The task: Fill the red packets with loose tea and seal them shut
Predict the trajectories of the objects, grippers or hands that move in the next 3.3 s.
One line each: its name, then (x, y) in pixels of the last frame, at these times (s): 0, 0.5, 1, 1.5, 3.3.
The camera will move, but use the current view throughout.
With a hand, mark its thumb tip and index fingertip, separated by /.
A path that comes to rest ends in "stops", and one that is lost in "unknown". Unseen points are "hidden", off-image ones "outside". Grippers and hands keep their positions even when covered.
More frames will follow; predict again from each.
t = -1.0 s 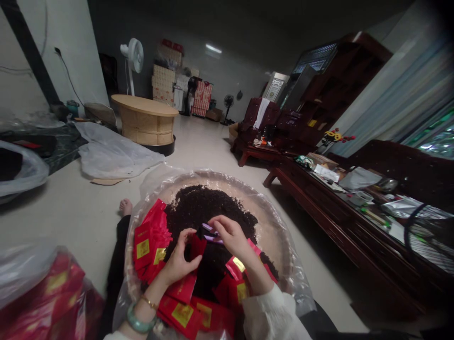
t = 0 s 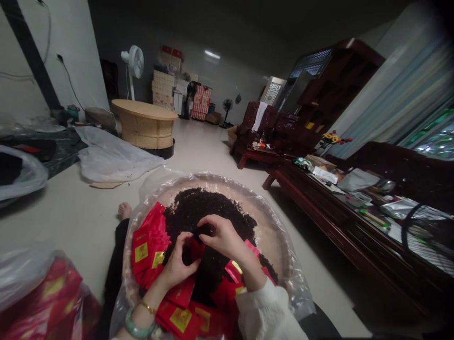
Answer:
left hand: (196, 256)/(191, 235) (196, 256)/(192, 235) (196, 257)/(193, 235) (192, 246)/(193, 228) (191, 242)/(189, 232)
right hand: (204, 236)/(198, 229) (212, 278)/(207, 263) (211, 232)/(207, 228) (202, 241)/(200, 234) (196, 244)/(197, 245)

